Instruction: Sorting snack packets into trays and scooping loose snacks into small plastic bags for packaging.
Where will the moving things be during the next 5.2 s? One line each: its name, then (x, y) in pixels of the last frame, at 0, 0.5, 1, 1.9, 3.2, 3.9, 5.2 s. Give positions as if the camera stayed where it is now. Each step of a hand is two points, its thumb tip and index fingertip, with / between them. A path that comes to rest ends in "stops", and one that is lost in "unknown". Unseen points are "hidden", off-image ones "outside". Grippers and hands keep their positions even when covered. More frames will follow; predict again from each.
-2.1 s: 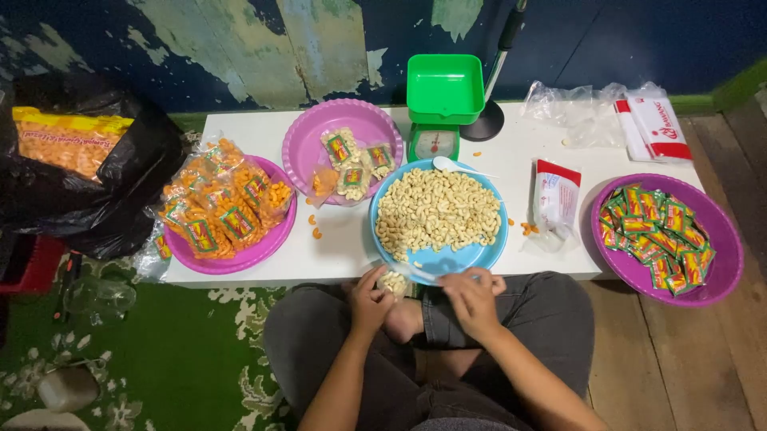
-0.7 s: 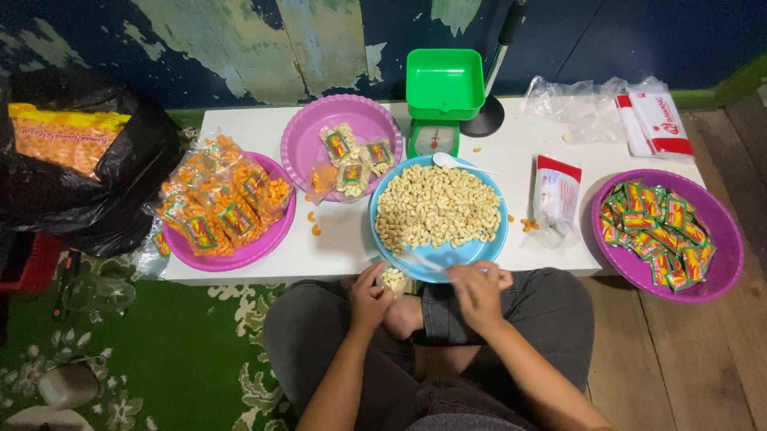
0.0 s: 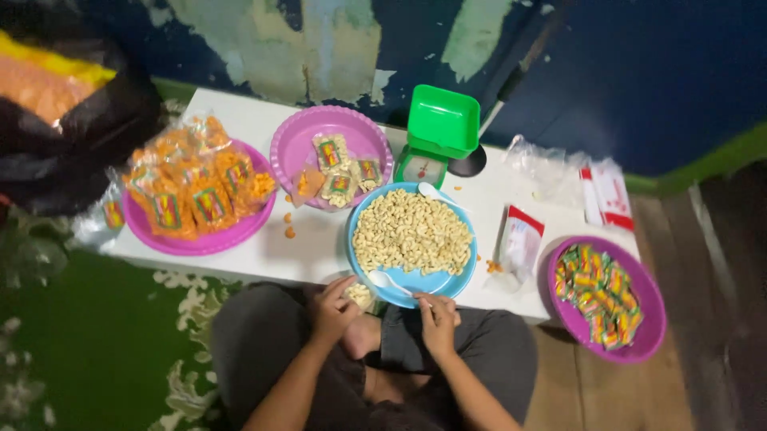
white plastic spoon: (392, 285) (399, 287) (402, 274) (397, 282) (398, 286) (401, 286) (380, 296)

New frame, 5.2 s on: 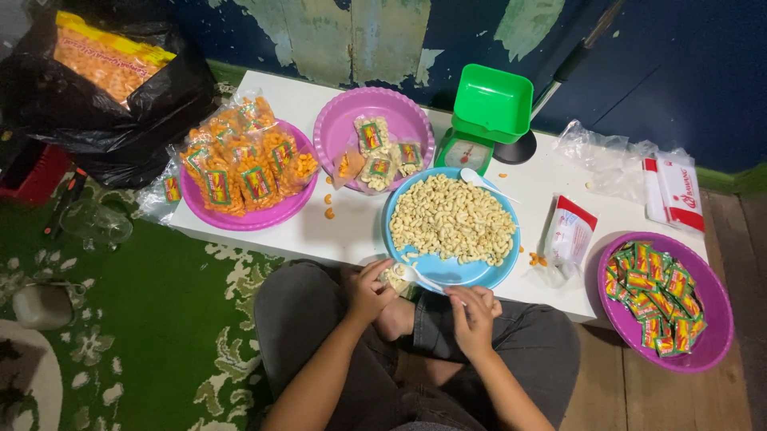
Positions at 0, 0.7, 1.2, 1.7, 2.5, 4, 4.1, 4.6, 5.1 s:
white plastic spoon: (419, 279) (417, 278) (435, 264) (430, 271) (426, 261) (419, 273) (432, 265) (447, 282) (428, 278)
right hand: (454, 298)/(445, 291) (450, 303)/(440, 294) (467, 282)/(458, 278) (465, 281)/(455, 277) (456, 276)/(448, 269) (449, 294)/(442, 289) (465, 287)/(457, 284) (483, 289)/(474, 287) (465, 292)/(456, 289)

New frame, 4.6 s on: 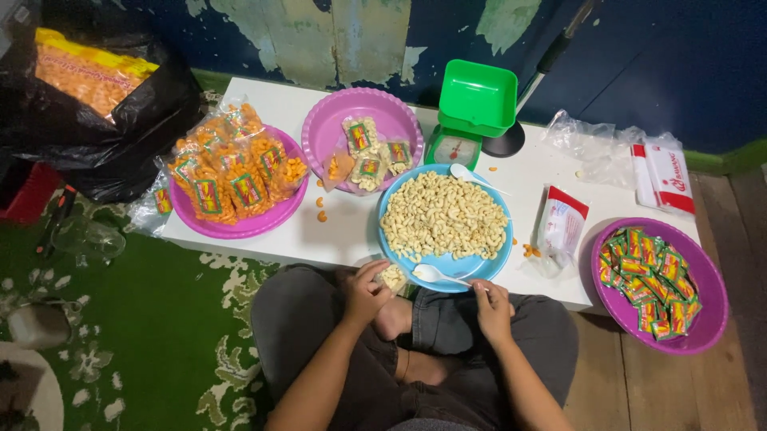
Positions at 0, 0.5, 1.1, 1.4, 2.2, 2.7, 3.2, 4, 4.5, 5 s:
white plastic spoon: (442, 278) (422, 274) (434, 274) (433, 275) (445, 263) (434, 275) (419, 275) (432, 275) (426, 270) (439, 267)
right hand: (479, 283)/(470, 282) (460, 286)/(451, 284) (468, 283)/(460, 281) (471, 281)/(462, 277) (472, 279)/(466, 277) (470, 281)/(461, 278) (445, 299)/(440, 291) (468, 284)/(459, 281) (464, 287)/(458, 285) (465, 279)/(459, 278)

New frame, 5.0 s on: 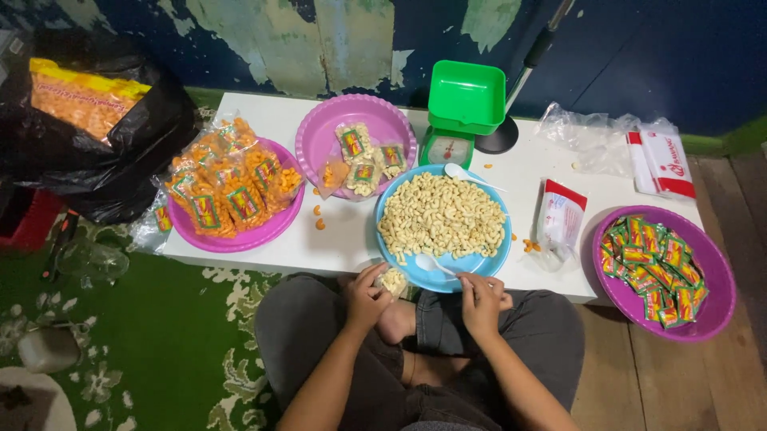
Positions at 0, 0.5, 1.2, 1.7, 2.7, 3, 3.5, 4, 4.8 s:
white plastic spoon: (439, 267) (424, 268) (437, 262) (429, 271) (438, 272) (416, 281) (409, 288) (437, 267) (433, 273)
right hand: (465, 278)/(459, 277) (457, 271)/(449, 270) (464, 278)/(457, 275) (461, 277)/(454, 276) (476, 279)/(468, 276) (446, 299)/(439, 293) (432, 308)/(427, 305) (463, 281)/(458, 279) (472, 282)/(461, 281)

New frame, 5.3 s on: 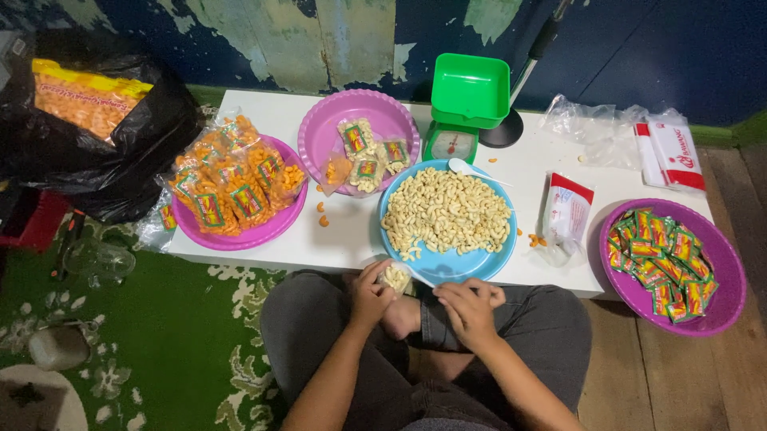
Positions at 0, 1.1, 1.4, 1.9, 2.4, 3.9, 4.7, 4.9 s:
white plastic spoon: (416, 275) (439, 262) (419, 272) (409, 291) (451, 259) (409, 282) (437, 267) (435, 266)
right hand: (441, 297)/(435, 290) (478, 271)/(467, 267) (454, 283)/(446, 280) (436, 306)/(431, 303) (476, 262)/(472, 266) (433, 305)/(427, 298) (475, 268)/(464, 269) (475, 271)/(466, 271)

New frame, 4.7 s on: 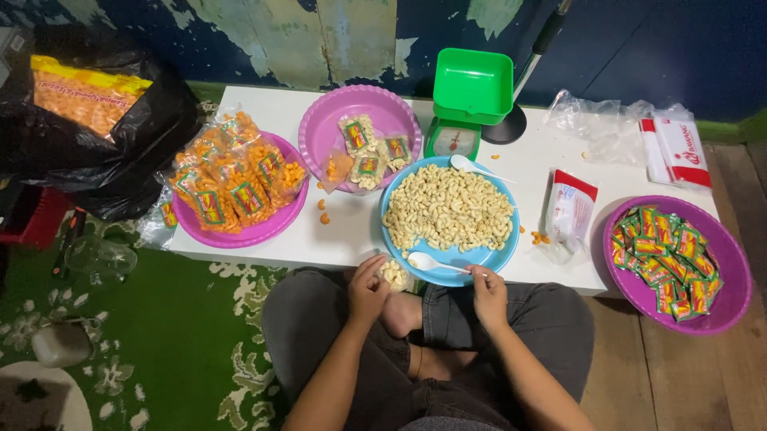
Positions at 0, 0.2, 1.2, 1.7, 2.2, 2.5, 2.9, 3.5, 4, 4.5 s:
white plastic spoon: (439, 265) (436, 264) (428, 259) (427, 260) (423, 266) (432, 266) (451, 265) stops
small clear bag of pale snacks: (394, 277) (395, 276) (393, 277) (394, 277) (395, 277) (393, 276) (399, 278) (430, 283) (465, 244) (502, 52)
left hand: (383, 284)/(386, 259) (384, 285)/(386, 259) (381, 284)/(385, 260) (381, 283)/(384, 259) (382, 284)/(384, 259) (380, 283)/(382, 258) (383, 281)/(391, 272) (411, 281)/(408, 280) (444, 246)/(441, 242) (477, 49)/(474, 46)
right hand: (476, 266)/(466, 266) (477, 270)/(468, 269) (459, 267)/(451, 267) (459, 267)/(451, 265) (459, 279)/(448, 276) (459, 288)/(453, 285) (467, 281)/(466, 269) (447, 277)/(452, 274) (488, 246)/(487, 238) (528, 53)/(537, 49)

